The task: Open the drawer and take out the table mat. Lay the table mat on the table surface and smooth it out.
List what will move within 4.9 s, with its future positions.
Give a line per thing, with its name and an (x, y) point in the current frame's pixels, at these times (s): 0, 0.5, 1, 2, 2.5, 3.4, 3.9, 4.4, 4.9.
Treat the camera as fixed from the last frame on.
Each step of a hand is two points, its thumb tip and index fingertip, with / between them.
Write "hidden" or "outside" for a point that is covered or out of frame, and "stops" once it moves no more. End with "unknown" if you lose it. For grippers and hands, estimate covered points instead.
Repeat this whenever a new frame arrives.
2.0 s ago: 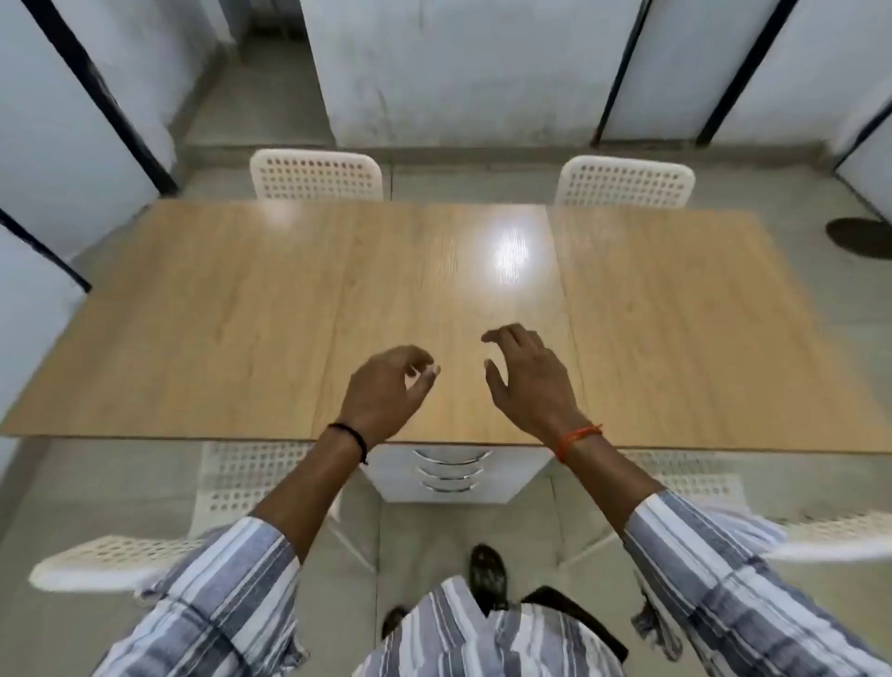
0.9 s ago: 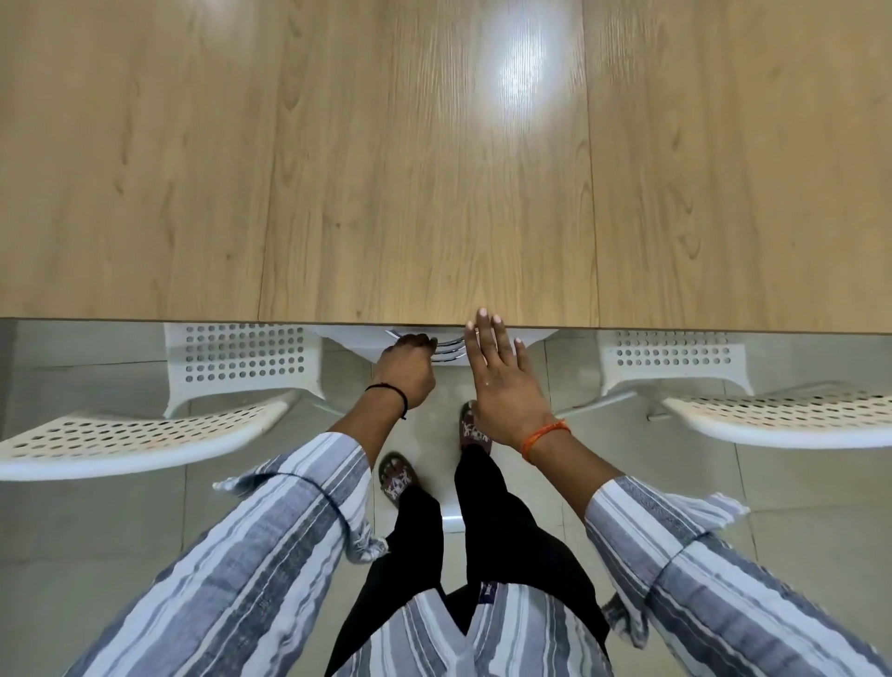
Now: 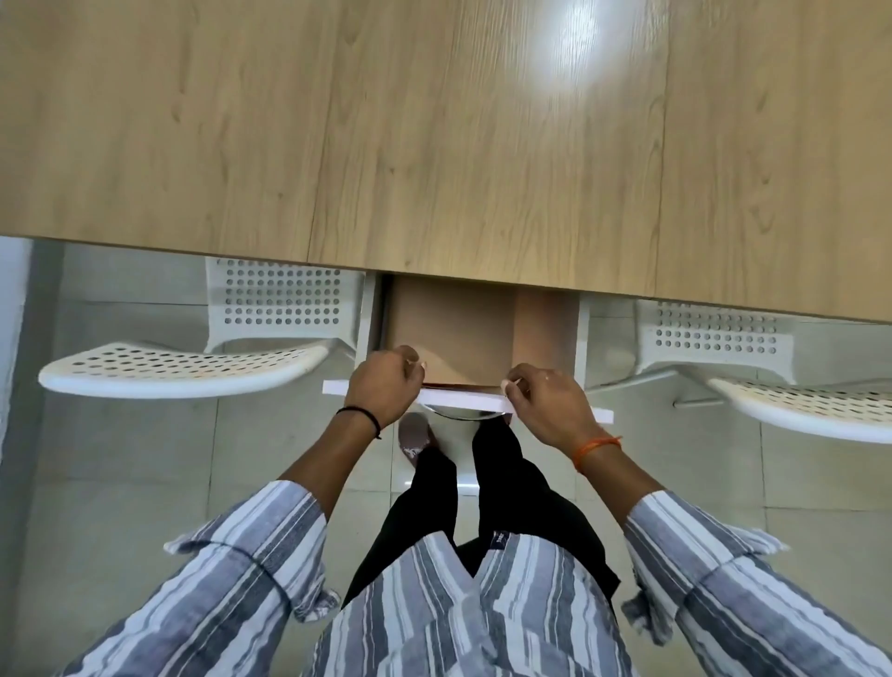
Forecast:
white drawer: (471, 356) (469, 396) stops
stack of tan table mats: (449, 332) (439, 362) (447, 371) (450, 375) (475, 203) (514, 124) (500, 202) (498, 150) (492, 144)
left hand: (418, 361)/(415, 362) (412, 377)/(386, 348) (435, 378)/(401, 363) (399, 357)/(403, 336) (484, 253)/(480, 257) (359, 179)/(367, 192) (391, 217)/(383, 190) (398, 183)/(384, 159) (401, 198)/(383, 196)
right hand: (507, 379)/(510, 383) (500, 429)/(499, 436) (487, 403)/(514, 369) (529, 380)/(525, 363) (599, 267)/(585, 251) (597, 240)/(611, 219) (616, 224)/(598, 215) (586, 207)/(608, 173) (560, 238)/(593, 197)

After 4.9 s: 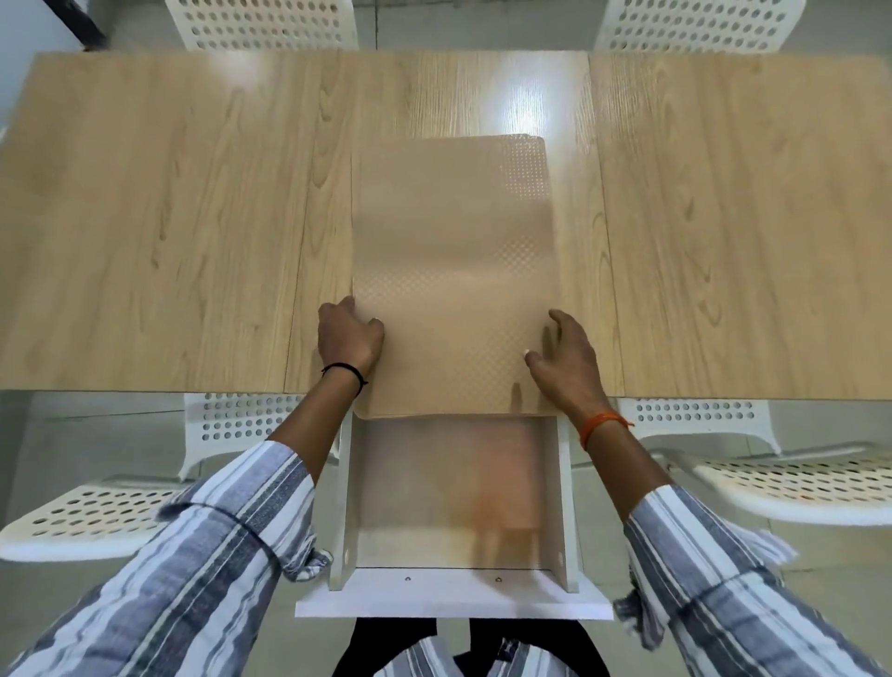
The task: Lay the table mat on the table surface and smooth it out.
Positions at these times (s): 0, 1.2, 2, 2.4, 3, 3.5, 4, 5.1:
tan table mat: hidden hidden (460, 269) (471, 275) (553, 311) (699, 413) (788, 369) (819, 299)
left hand: (374, 325)/(356, 321) (381, 332)/(373, 327) (375, 338)/(363, 318) (397, 323)/(390, 301) (460, 368)/(448, 323) (598, 449)/(588, 396) (728, 436)/(730, 416) (850, 383)/(826, 355)
right hand: (528, 351)/(554, 309) (526, 365)/(542, 339) (553, 358)/(561, 331) (585, 357)/(577, 314) (707, 415)/(695, 360) outside/(887, 490) outside outside

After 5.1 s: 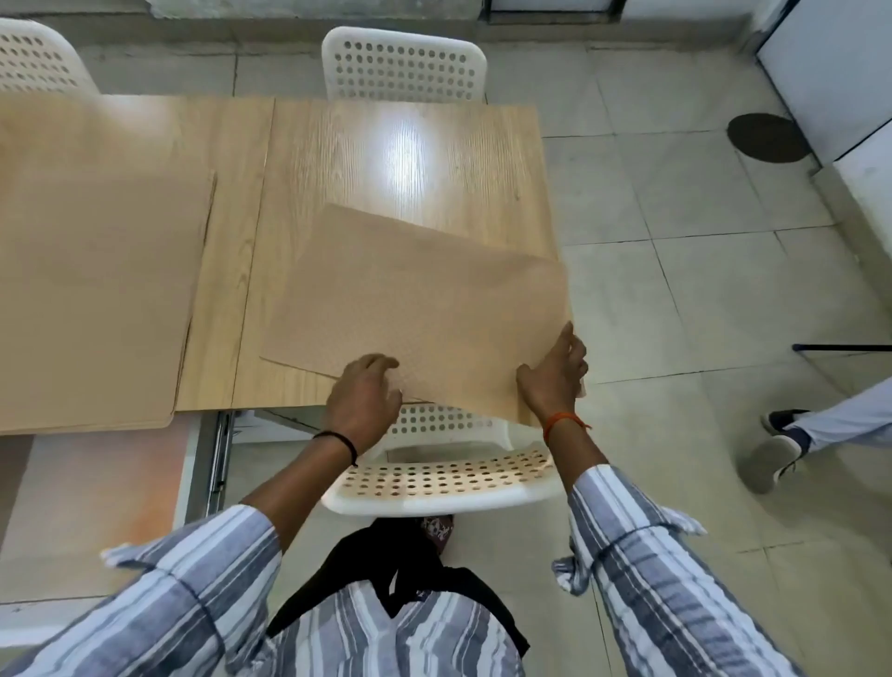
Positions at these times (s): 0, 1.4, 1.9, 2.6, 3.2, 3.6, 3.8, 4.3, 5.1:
left hand: (398, 383)/(395, 359) (404, 391)/(382, 320) (402, 395)/(383, 326) (401, 376)/(383, 328) (402, 270)/(387, 237) (392, 273)/(387, 237) (391, 275)/(386, 235) (392, 275)/(386, 235) (331, 256)/(315, 226)
right hand: (526, 368)/(566, 327) (466, 390)/(491, 327) (467, 393)/(491, 330) (472, 365)/(491, 333) (414, 276)/(417, 242) (455, 258)/(482, 227) (508, 250)/(543, 228) (474, 265)/(499, 235) (406, 273)/(413, 238)

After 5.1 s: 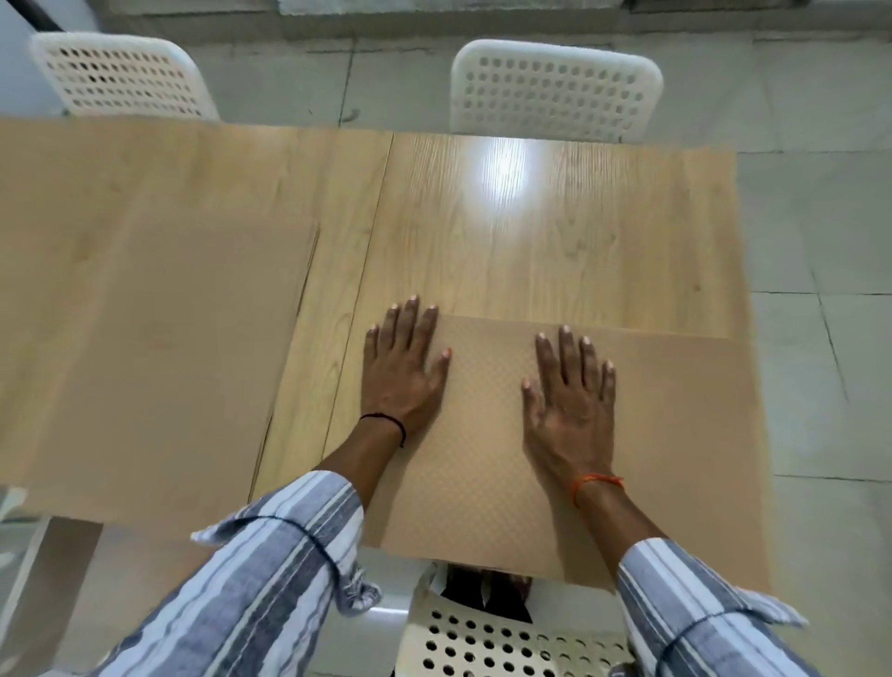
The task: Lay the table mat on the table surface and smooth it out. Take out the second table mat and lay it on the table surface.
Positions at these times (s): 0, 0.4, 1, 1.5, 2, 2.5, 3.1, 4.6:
left hand: (441, 352)/(425, 307) (441, 473)/(422, 418) (404, 466)/(400, 415) (404, 470)/(403, 415) (570, 488)/(580, 436) (564, 465)/(586, 435) (573, 455)/(589, 429) (40, 462)/(18, 435)
right hand: (533, 384)/(548, 337) (534, 385)/(550, 339) (423, 506)/(437, 452) (631, 515)/(666, 467) (666, 530)/(705, 484) (619, 422)/(639, 374) (647, 468)/(673, 427) (192, 500)/(252, 445)

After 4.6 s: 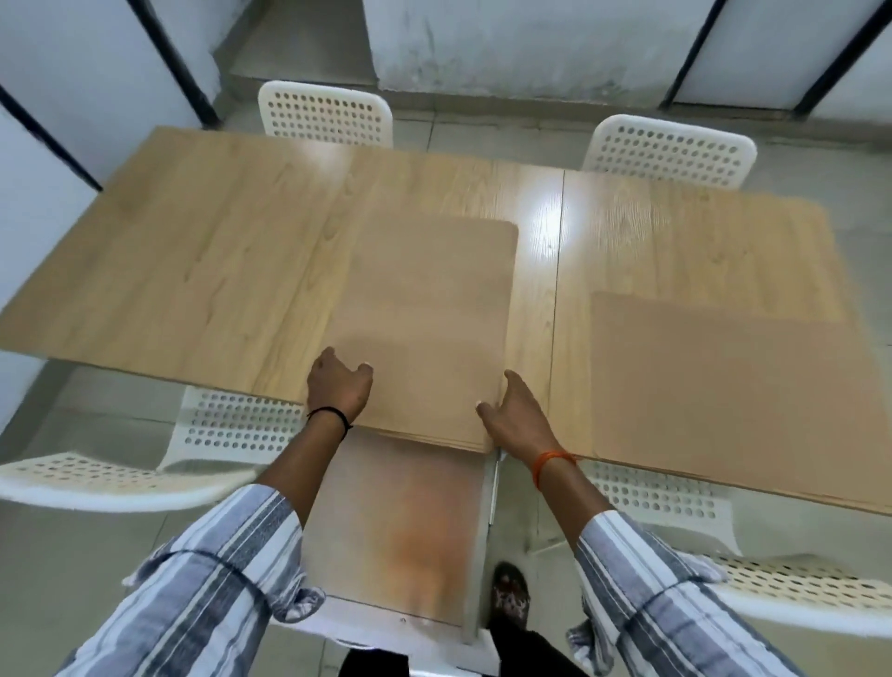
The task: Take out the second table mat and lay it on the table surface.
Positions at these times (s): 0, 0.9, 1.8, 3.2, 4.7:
tan table mat: hidden hidden (409, 314) (420, 334) (224, 393)
left hand: (366, 363)/(331, 349) (335, 356)/(324, 348) (334, 360)/(320, 342) (355, 333)/(357, 333) (119, 402)/(137, 370)
right hand: (480, 401)/(509, 370) (472, 399)/(500, 385) (477, 385)/(488, 370) (492, 401)/(501, 380) (339, 410)/(313, 378)

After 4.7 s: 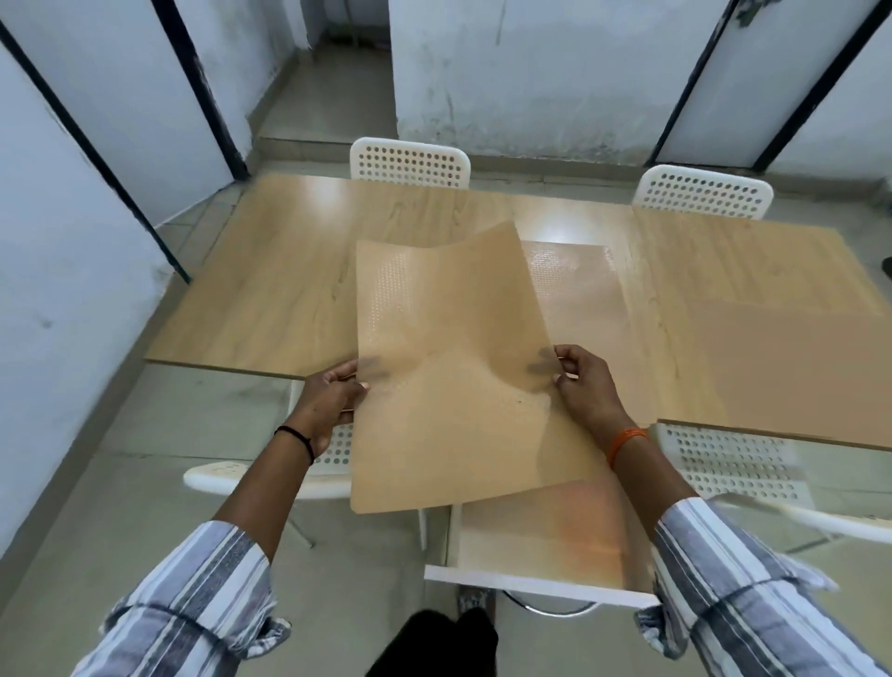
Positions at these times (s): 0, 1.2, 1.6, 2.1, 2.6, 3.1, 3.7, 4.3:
tan table mat: (460, 374) (246, 324) (277, 317) (296, 309) stops
left hand: (369, 386)/(372, 361) (227, 387)/(226, 388) (270, 374)/(275, 380) (224, 357)/(229, 363) (230, 359)/(234, 330) (231, 358)/(231, 315) (214, 358)/(223, 313) (196, 334)/(205, 314)
right hand: (562, 383)/(539, 356) (279, 346)/(289, 319) (316, 386)/(316, 355) (349, 384)/(340, 350) (331, 377)/(336, 347) (309, 369)/(323, 331) (311, 361)/(317, 329) (271, 350)/(304, 328)

